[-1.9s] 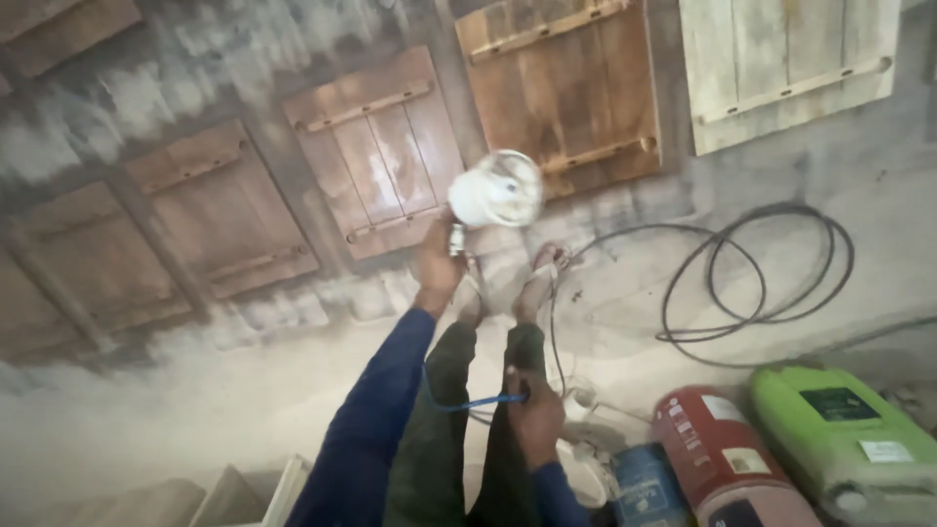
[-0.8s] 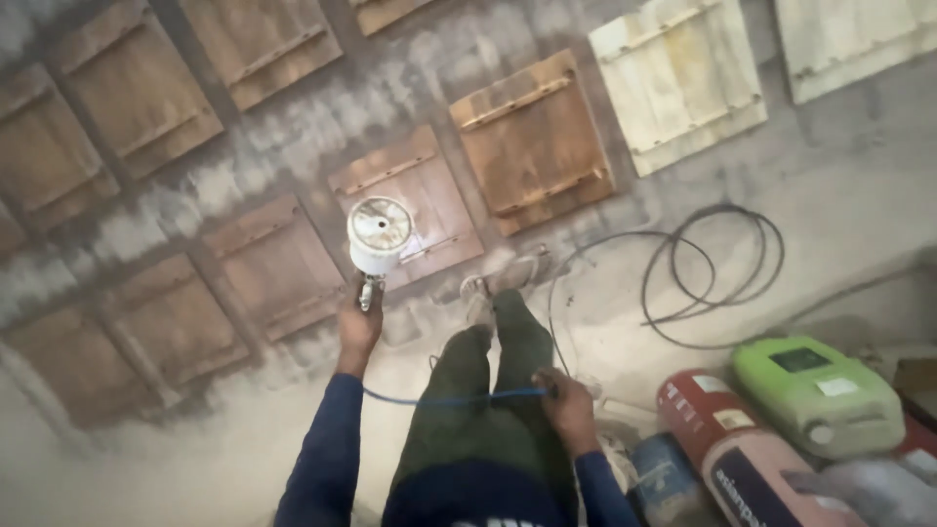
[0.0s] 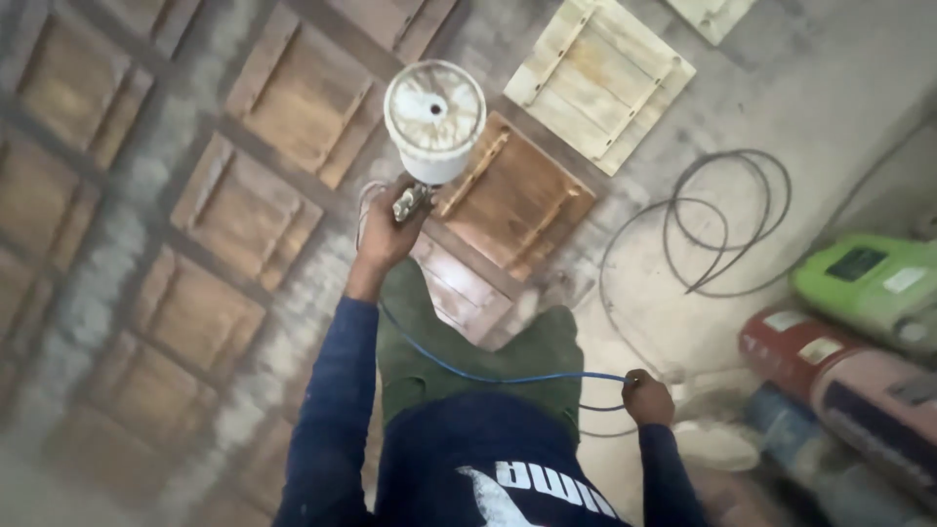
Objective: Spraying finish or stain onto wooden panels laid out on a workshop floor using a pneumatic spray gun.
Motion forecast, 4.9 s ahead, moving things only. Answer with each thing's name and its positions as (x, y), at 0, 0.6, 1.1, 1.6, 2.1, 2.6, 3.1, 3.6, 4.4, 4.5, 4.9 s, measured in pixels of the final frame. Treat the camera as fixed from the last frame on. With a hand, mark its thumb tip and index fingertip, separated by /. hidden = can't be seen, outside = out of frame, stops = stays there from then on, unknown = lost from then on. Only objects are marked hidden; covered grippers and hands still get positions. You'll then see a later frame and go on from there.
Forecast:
spray gun with white cup: (430, 141) (369, 93) (330, 132) (349, 94) (357, 92) (364, 134) (387, 85) (387, 132) (443, 156) (459, 160) (487, 145)
long blue air hose: (597, 376) (419, 343) (358, 301) (335, 265) (336, 238) (327, 238) (335, 235) (339, 226) (369, 230) (376, 239) (391, 244)
left hand: (433, 198)/(425, 180) (334, 126)/(343, 112) (294, 154)/(307, 141) (338, 126)/(338, 124) (347, 114)/(348, 101) (334, 155)/(343, 147) (389, 98)/(389, 92) (353, 147)/(363, 142) (411, 168)/(418, 157) (428, 174)/(434, 163) (468, 163)/(470, 157)
right hand: (633, 376)/(631, 373) (465, 339)/(468, 336) (390, 288)/(394, 291) (357, 253)/(359, 263) (355, 222)/(357, 234) (343, 224)/(347, 231) (353, 220)/(356, 231) (360, 211)/(361, 220) (391, 222)/(392, 225) (399, 230)/(401, 234) (410, 238)/(415, 240)

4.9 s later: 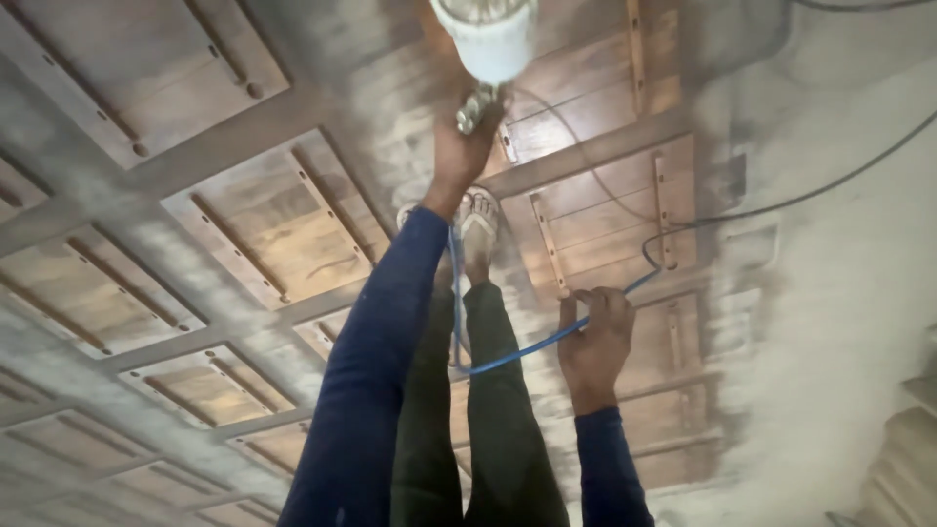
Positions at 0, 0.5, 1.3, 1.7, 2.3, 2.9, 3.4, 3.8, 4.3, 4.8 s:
spray gun with white cup: (490, 48) (498, 54) outside hidden hidden outside outside outside outside outside
long blue air hose: (561, 334) (580, 342) (770, 72) outside hidden hidden outside hidden outside hidden
left hand: (501, 106)/(492, 94) (500, 135)/(491, 119) outside unknown
right hand: (569, 295)/(578, 292) (590, 295)/(599, 293) outside unknown

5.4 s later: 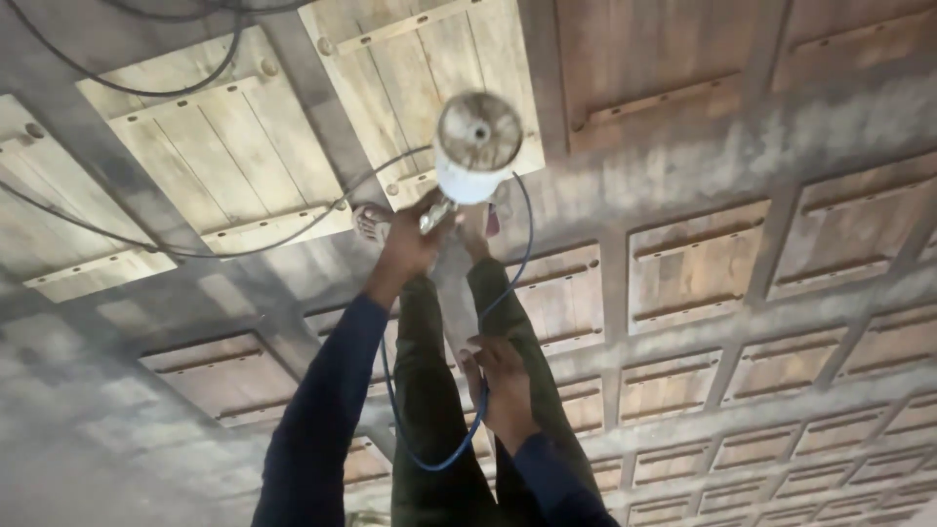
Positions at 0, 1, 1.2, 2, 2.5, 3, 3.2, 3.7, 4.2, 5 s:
spray gun with white cup: (470, 161) (332, 381) (346, 435) outside outside (789, 369) (889, 53) outside (742, 65) (703, 31)
long blue air hose: (480, 413) outside outside outside outside hidden hidden hidden outside outside
left hand: (458, 218)/(445, 191) (366, 414)/(355, 400) (382, 467)/(371, 453) outside outside (908, 246)/(853, 262) outside outside (748, 23)/(749, 45) outside
right hand: (467, 354)/(467, 353) outside/(355, 516) (465, 510)/(450, 495) unknown

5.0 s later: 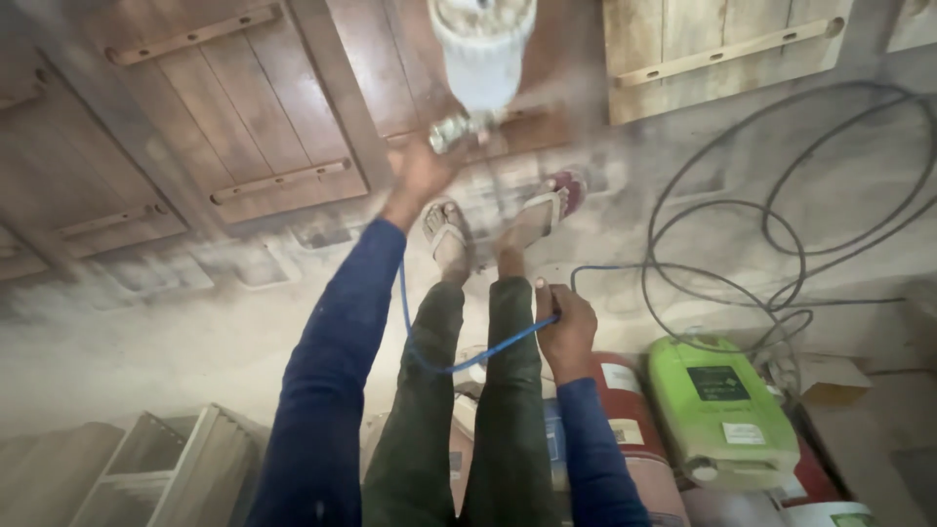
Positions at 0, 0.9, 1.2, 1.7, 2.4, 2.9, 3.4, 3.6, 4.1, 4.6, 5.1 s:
spray gun with white cup: (480, 70) (510, 19) outside (587, 19) (676, 57) outside outside outside outside (860, 17) outside
long blue air hose: (533, 328) (565, 327) (569, 314) (609, 318) (678, 308) (704, 298) (738, 293) (745, 292) (770, 308) (810, 325) (912, 287)
left hand: (474, 137)/(464, 114) (503, 97)/(487, 63) (514, 7)/outside (565, 104)/(550, 67) (638, 133)/(625, 93) (688, 37)/outside outside outside outside (796, 90)/(794, 43) outside
right hand: (540, 281)/(543, 295) (581, 277)/(584, 299) (585, 269)/(590, 286) (628, 261)/(628, 289) (704, 245)/(698, 275) (735, 237)/(727, 266) (772, 232)/(758, 265) (779, 235)/(765, 265) (809, 246)/(789, 277) (847, 262)/(826, 293) outside/(931, 254)

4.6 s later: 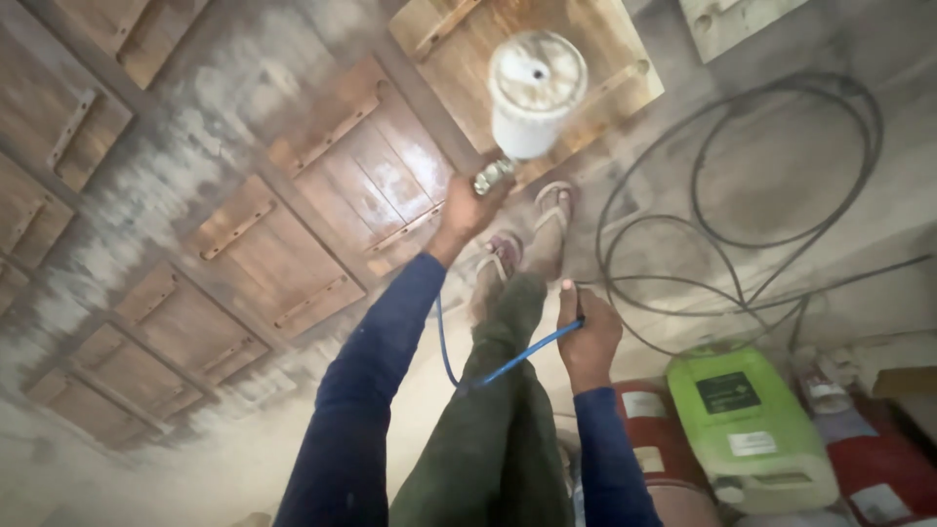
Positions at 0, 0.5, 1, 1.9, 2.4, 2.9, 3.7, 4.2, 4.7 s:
spray gun with white cup: (527, 114) outside (600, 90) (707, 209) (597, 343) (636, 295) (605, 281) (519, 204) (516, 171)
long blue air hose: (558, 334) (615, 288) (681, 286) outside (920, 377) (896, 386) (880, 355) (869, 284) (852, 286)
left hand: (508, 171)/(498, 142) (479, 33)/(452, 11) (578, 161)/(562, 133) (723, 255)/(688, 238) (647, 328)/(637, 327) (687, 299)/(672, 296) (657, 290)/(645, 288) (577, 202)/(556, 205) (578, 192)/(554, 189)
right hand: (566, 281)/(572, 306) (623, 236)/(629, 258) (685, 222)/(693, 250) (878, 258)/(899, 254) (855, 346)/(901, 339) (831, 357)/(879, 352) (821, 328)/(855, 322) (821, 258)/(859, 257) (804, 254)/(841, 252)

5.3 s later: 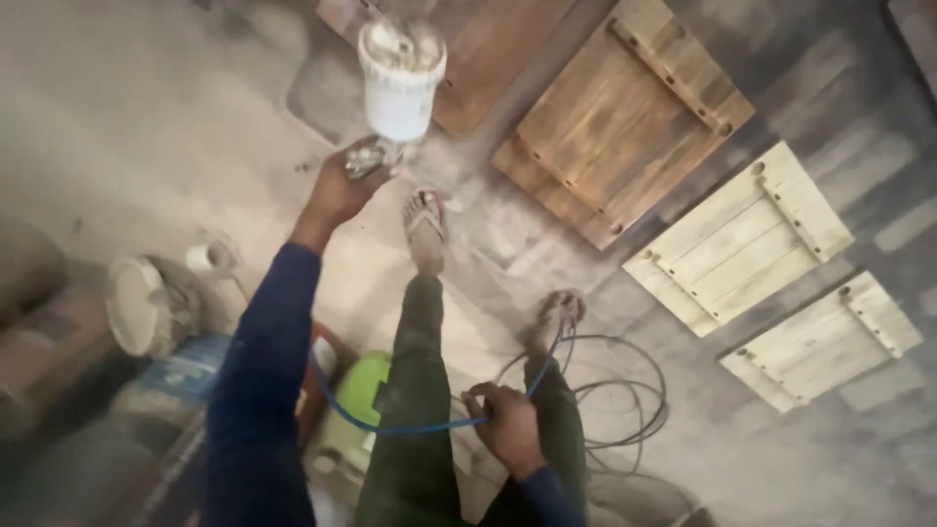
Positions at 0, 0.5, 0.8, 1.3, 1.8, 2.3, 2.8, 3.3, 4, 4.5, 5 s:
spray gun with white cup: (397, 97) (490, 13) (519, 22) (580, 59) (649, 91) (693, 119) (703, 186) (658, 317) outside outside outside
long blue air hose: (463, 423) (391, 365) (391, 367) (440, 379) (498, 392) (524, 402) (536, 418) (507, 508) outside outside outside
left hand: (392, 176)/(382, 144) (453, 73)/(450, 38) (475, 90)/(478, 58) (536, 121)/(537, 91) (604, 152)/(609, 120) (641, 172)/(648, 148) (646, 218)/(654, 185) (594, 311)/(623, 287) outside outside outside
right hand: (467, 403)/(473, 400) (401, 351)/(408, 345) (403, 343)/(412, 341) (452, 357)/(459, 354) (512, 373)/(519, 370) (535, 380)/(541, 378) (550, 400)/(551, 400) (531, 499)/(535, 490) outside outside outside

